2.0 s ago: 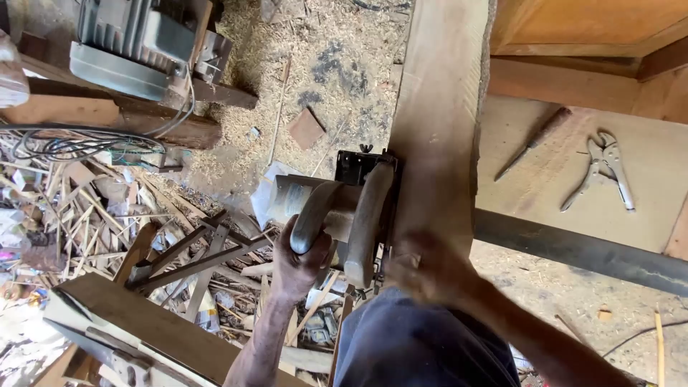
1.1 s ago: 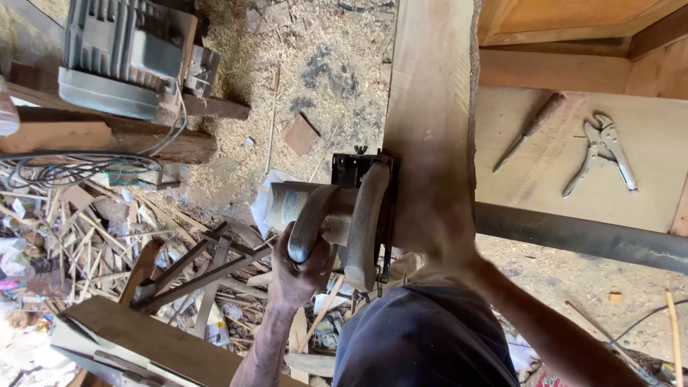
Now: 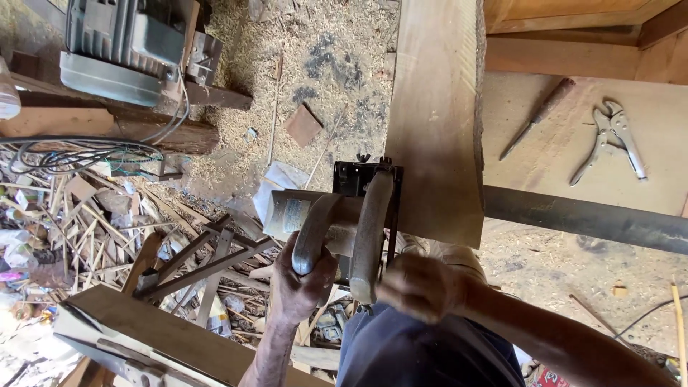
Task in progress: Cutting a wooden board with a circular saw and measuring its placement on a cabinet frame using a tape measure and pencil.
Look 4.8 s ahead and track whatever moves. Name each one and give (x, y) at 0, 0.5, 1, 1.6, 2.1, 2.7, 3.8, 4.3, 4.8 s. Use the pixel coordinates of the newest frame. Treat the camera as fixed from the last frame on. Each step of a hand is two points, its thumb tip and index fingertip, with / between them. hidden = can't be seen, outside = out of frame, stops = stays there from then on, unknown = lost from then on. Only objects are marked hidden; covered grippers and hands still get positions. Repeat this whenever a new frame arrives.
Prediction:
right hand: (386, 281)/(383, 292) (399, 180)/(418, 161) (403, 176)/(385, 169) (405, 176)/(385, 178) (402, 176)/(392, 177) (402, 177)/(393, 183) (396, 189)/(393, 175) (393, 178)/(391, 163) (411, 161)/(404, 155)

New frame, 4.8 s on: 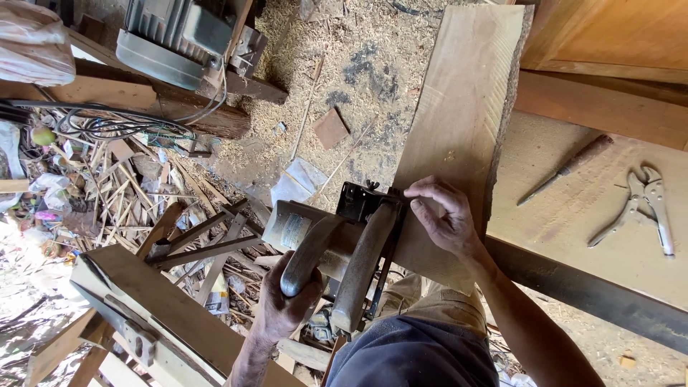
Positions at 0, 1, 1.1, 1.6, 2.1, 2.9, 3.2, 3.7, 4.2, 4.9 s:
gray circular saw: (342, 245) (352, 241) (353, 240) (357, 242) (357, 241) (356, 239) (356, 238) (356, 237) (354, 239) (339, 248)
wooden board: (457, 145) (457, 145) (457, 145) (457, 145) (457, 145) (457, 145) (457, 145) (457, 145) (468, 134) (442, 162)
left hand: (321, 285)/(319, 276) (331, 288)/(331, 276) (333, 287)/(332, 278) (334, 289)/(332, 280) (333, 285)/(331, 279) (332, 282)/(332, 274) (333, 282)/(330, 276) (331, 282)/(332, 274) (328, 283)/(328, 275) (311, 286)/(315, 269)
right hand: (412, 201)/(406, 194) (378, 332)/(372, 326) (382, 307)/(383, 317) (419, 204)/(395, 188) (417, 206)/(401, 203) (423, 206)/(405, 207) (415, 202)/(405, 208) (421, 205)/(411, 213) (464, 172)/(486, 144) (464, 158)/(498, 146)

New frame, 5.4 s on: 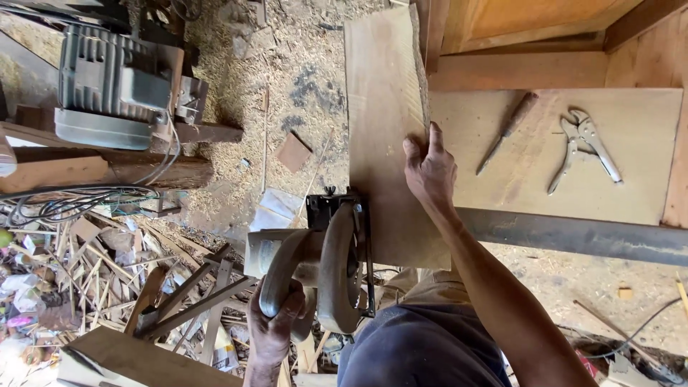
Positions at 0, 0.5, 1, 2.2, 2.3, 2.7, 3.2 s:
gray circular saw: (315, 259) (314, 242) (317, 222) (309, 143) (307, 136) (305, 98) (301, 48)
wooden board: (389, 142) (392, 143) (392, 145) (390, 155) (391, 156) (390, 159) (385, 156)
left hand: (300, 297)/(299, 290) (295, 276)/(296, 271) (297, 251)/(296, 249) (292, 147)/(290, 153) (291, 138)/(289, 146) (284, 100)/(286, 103) (273, 34)/(275, 38)

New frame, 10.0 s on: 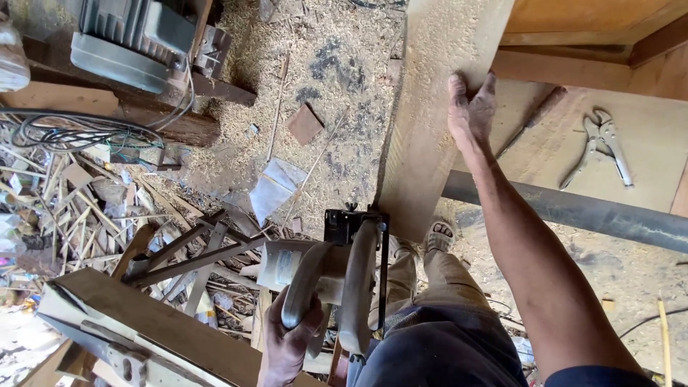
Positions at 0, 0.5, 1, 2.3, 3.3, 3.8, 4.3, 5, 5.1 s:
gray circular saw: (332, 274) (341, 276) (338, 272) (332, 256) (342, 189) (352, 133) (368, 42) outside outside
wooden board: (434, 108) (433, 110) (431, 108) (425, 120) (424, 122) (424, 134) (423, 125) (420, 131) (419, 132)
left hand: (320, 313)/(319, 308) (331, 315)/(327, 309) (324, 305)/(322, 310) (315, 284)/(314, 291) (324, 215)/(322, 220) (334, 148)/(333, 153) (344, 46)/(343, 53) outside outside
right hand: (456, 75)/(474, 68) (454, 72)/(471, 69) (453, 74)/(471, 69) (449, 89)/(465, 86) (446, 93)/(471, 83) (444, 87)/(469, 79) (441, 83)/(466, 77) (436, 98)/(462, 85) (437, 102)/(462, 88)

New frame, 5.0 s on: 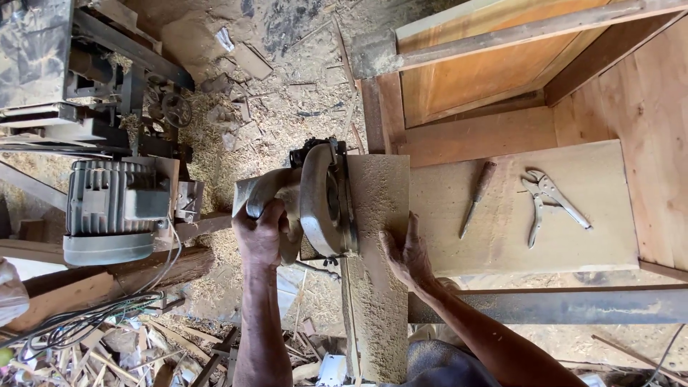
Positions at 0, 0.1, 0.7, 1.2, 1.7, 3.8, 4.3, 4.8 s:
gray circular saw: (299, 197) (297, 194) (268, 217) outside outside hidden outside outside
wooden board: (376, 267) (376, 266) (379, 262) (387, 265) (387, 261) (460, 289) (457, 300) (462, 303)
left hand: (278, 205)/(278, 210) (277, 201)/(277, 207) (253, 223)/(252, 229) outside outside unknown
right hand: (380, 235)/(399, 214) (382, 236)/(400, 215) (379, 235)/(401, 215) (385, 232)/(398, 202) (389, 236)/(407, 211) (445, 319)/(413, 305) (395, 289)/(400, 251) (394, 289)/(395, 256)

